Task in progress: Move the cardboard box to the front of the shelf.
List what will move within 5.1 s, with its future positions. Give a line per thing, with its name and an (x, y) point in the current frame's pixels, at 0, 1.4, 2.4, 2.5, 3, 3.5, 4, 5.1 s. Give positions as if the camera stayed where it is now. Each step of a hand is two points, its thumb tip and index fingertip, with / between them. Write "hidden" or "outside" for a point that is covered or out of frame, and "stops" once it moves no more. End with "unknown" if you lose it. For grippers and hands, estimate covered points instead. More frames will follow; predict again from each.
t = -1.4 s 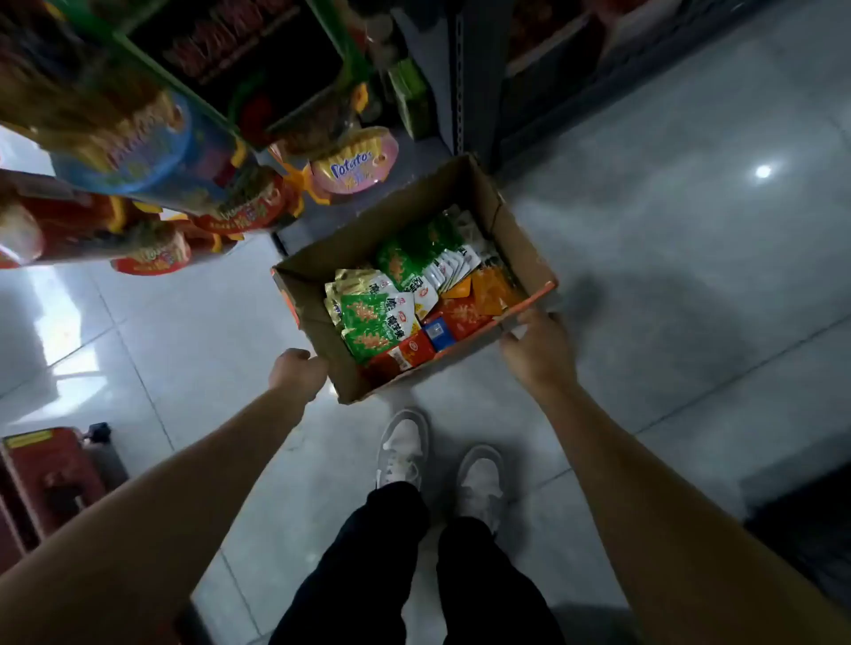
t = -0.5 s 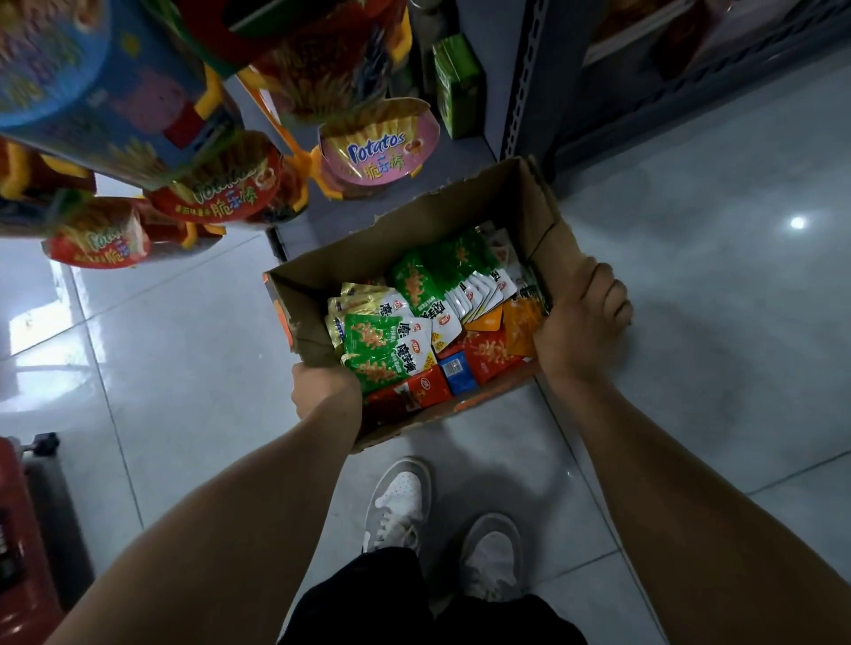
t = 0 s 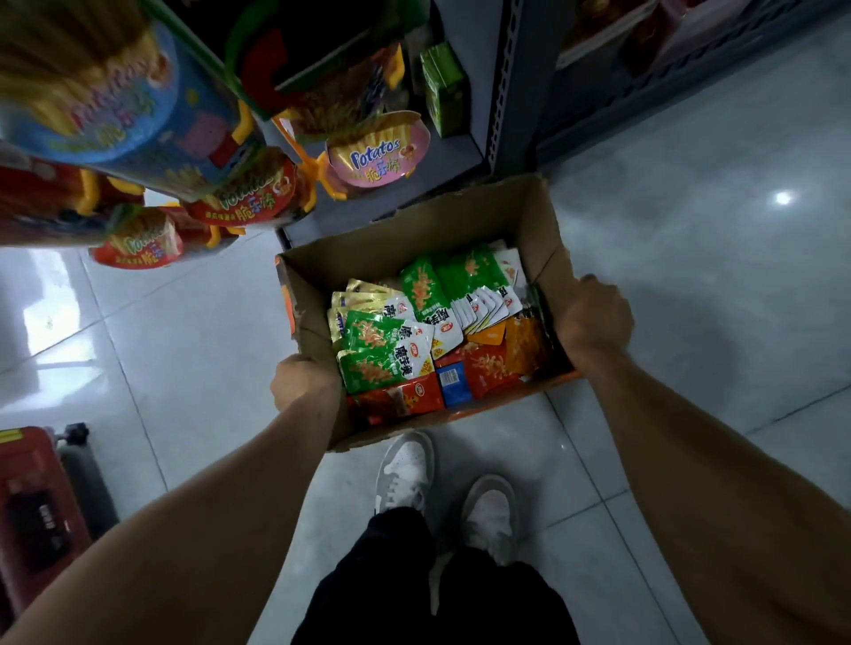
open cardboard box: (428, 314) hidden hidden hidden hidden hidden hidden outside
green and white snack packets: (383, 350) hidden hidden hidden hidden hidden hidden outside
green and white snack packets: (431, 303) hidden hidden hidden hidden hidden hidden outside

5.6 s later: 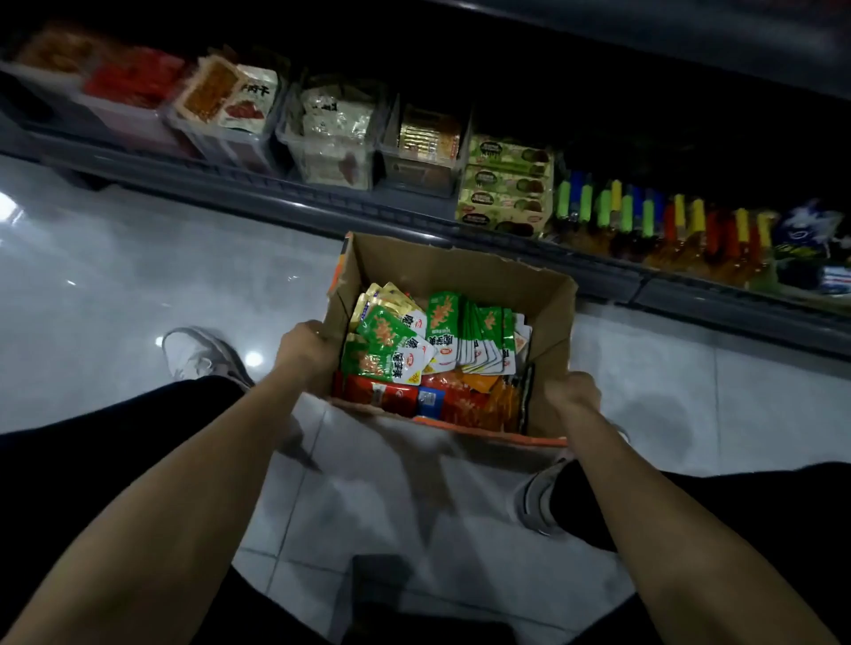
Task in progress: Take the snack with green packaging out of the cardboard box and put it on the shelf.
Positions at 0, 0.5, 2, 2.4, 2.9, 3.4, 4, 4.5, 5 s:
open cardboard box: (449, 342) (429, 318) (430, 335) stops
green and white snack packets: (387, 343) (367, 321) (410, 268) (438, 261) (487, 26) outside outside outside outside
green and white snack packets: (443, 330) (421, 307) hidden hidden (422, 303) stops
left hand: (331, 333)/(327, 337) (323, 308)/(316, 308) (404, 260)/(406, 247) (433, 245)/(434, 246) outside outside outside outside outside
right hand: (550, 382)/(559, 387) (534, 354)/(534, 355) (415, 290)/(434, 283) (435, 281)/(441, 261) (473, 48)/outside outside outside outside outside

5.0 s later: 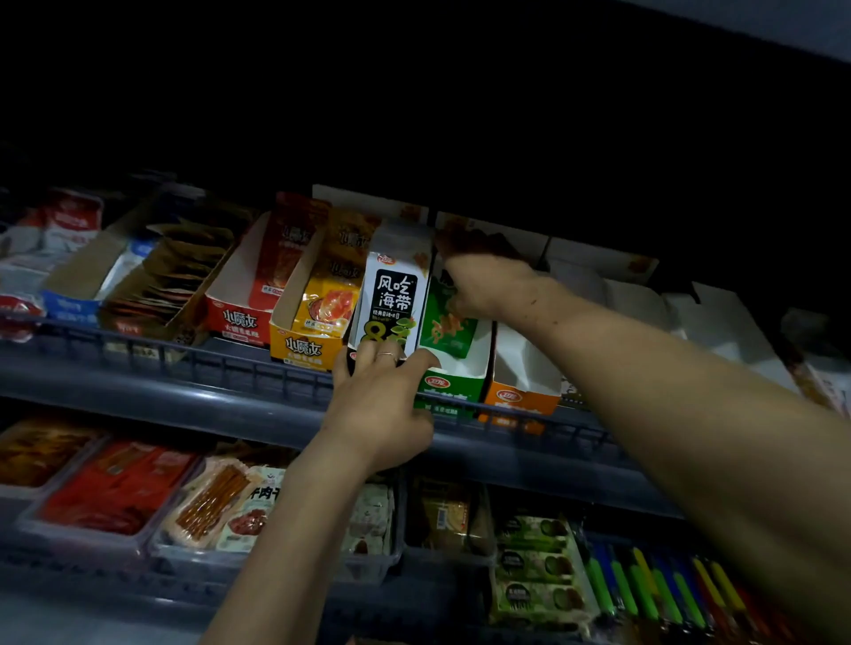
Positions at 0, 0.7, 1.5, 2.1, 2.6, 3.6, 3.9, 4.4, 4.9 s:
left hand: (424, 401)/(435, 351) (422, 397)/(436, 338) outside outside outside outside outside outside outside
right hand: (455, 300)/(436, 232) (477, 294)/(466, 267) outside outside outside outside outside outside outside

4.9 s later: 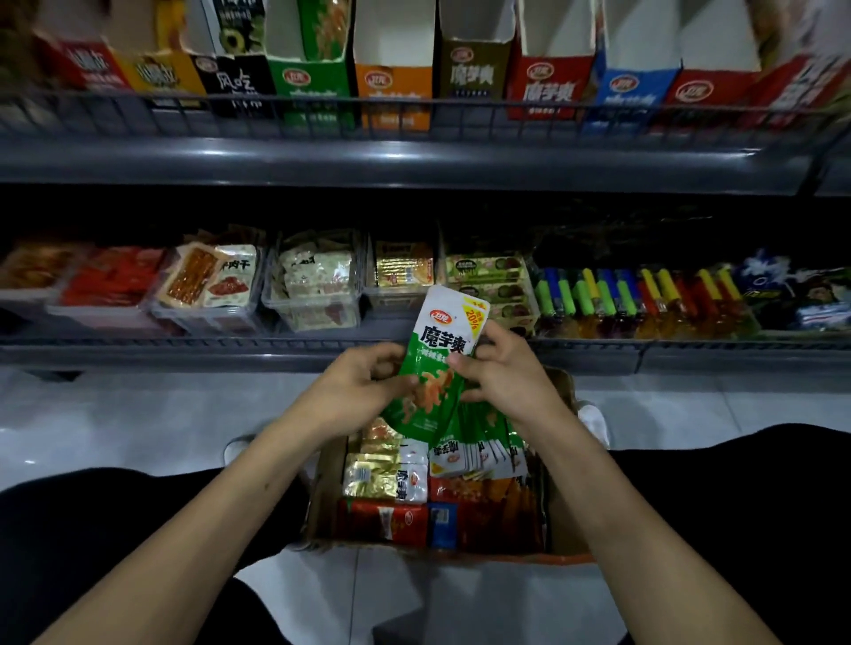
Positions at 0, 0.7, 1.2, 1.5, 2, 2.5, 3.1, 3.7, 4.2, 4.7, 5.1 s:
green and white snack packets: (437, 363) (444, 240) outside outside outside outside outside stops
green and white snack packets: hidden (446, 432) (446, 432) (446, 432) (446, 432) (446, 432) (446, 432) (446, 432) (446, 432) (457, 432) (462, 446)
left hand: (418, 374)/(426, 363) (416, 255)/(423, 263) (289, 148)/(275, 49) (288, 135)/(283, 64) (281, 135)/(277, 63) (283, 139)/(280, 68) (286, 134)/(291, 115) (386, 425)/(390, 428) (400, 476)/(408, 483) (397, 454)/(403, 459) (440, 469)/(435, 426)
right hand: (445, 356)/(448, 329) (440, 255)/(446, 201) outside outside outside outside (324, 69)/(315, 63) (468, 418)/(469, 422) (455, 469)/(457, 476) (480, 444)/(478, 438) (481, 417)/(467, 423)

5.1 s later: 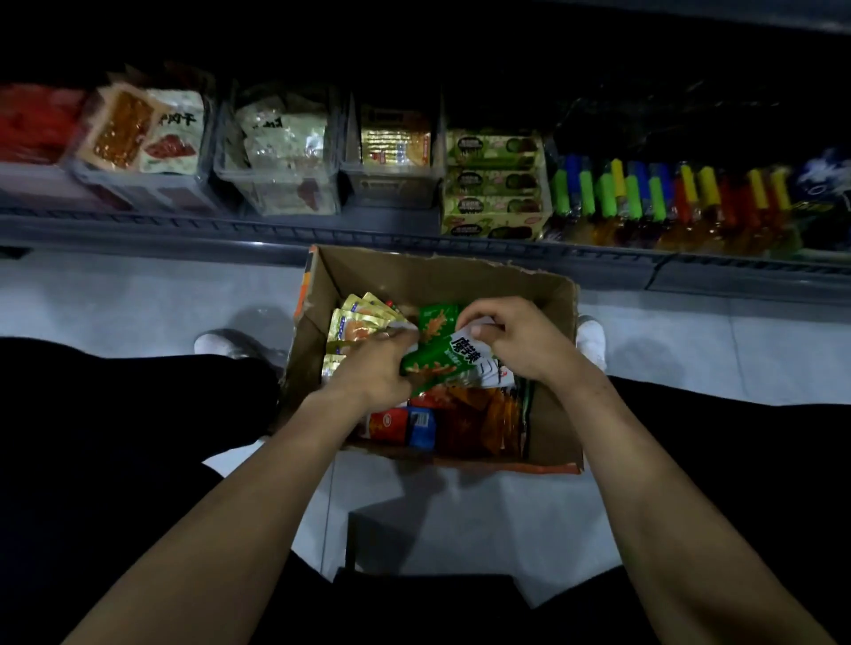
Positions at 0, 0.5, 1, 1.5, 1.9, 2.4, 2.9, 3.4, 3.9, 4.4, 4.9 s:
green and white snack packets: (445, 356) (450, 268) outside outside outside outside outside outside outside stops
left hand: (421, 378)/(419, 333) (435, 320)/(430, 299) (403, 90)/(422, 34) outside outside outside outside outside outside (368, 315)/(380, 306) (373, 409)/(390, 408)
right hand: (470, 326)/(454, 332) (445, 282)/(458, 254) (428, 45)/outside outside outside outside outside outside outside (453, 332)/(451, 338) (450, 382)/(443, 381)

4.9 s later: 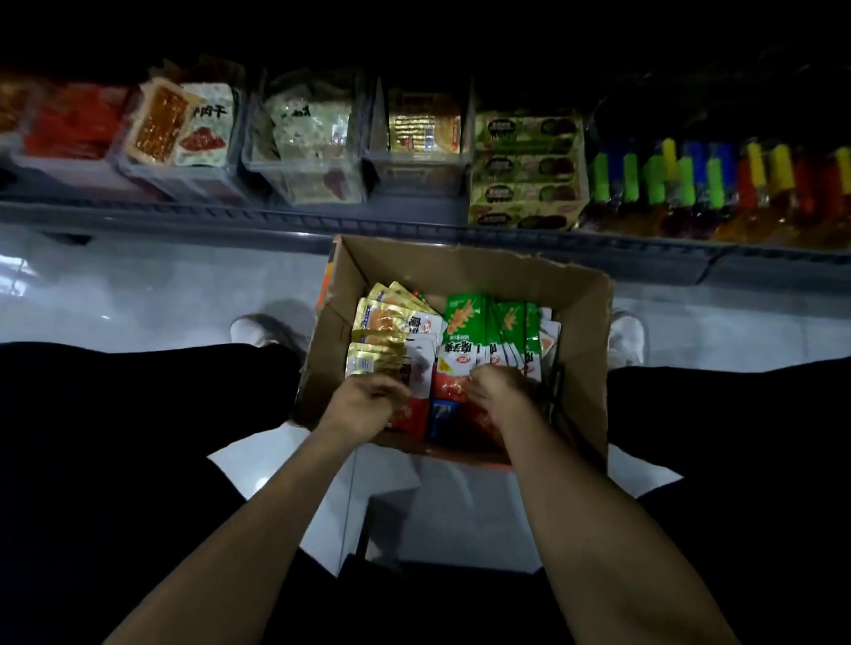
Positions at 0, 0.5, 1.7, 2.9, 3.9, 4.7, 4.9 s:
green and white snack packets: (463, 332) (460, 330) (391, 358) (436, 299) outside outside outside
left hand: (389, 403)/(405, 404) (382, 392)/(399, 388) (397, 366)/(391, 362) (426, 314)/(423, 279) outside outside outside
right hand: (472, 378)/(466, 377) (452, 364)/(451, 366) (459, 363)/(482, 349) (491, 228)/(480, 236) outside outside outside

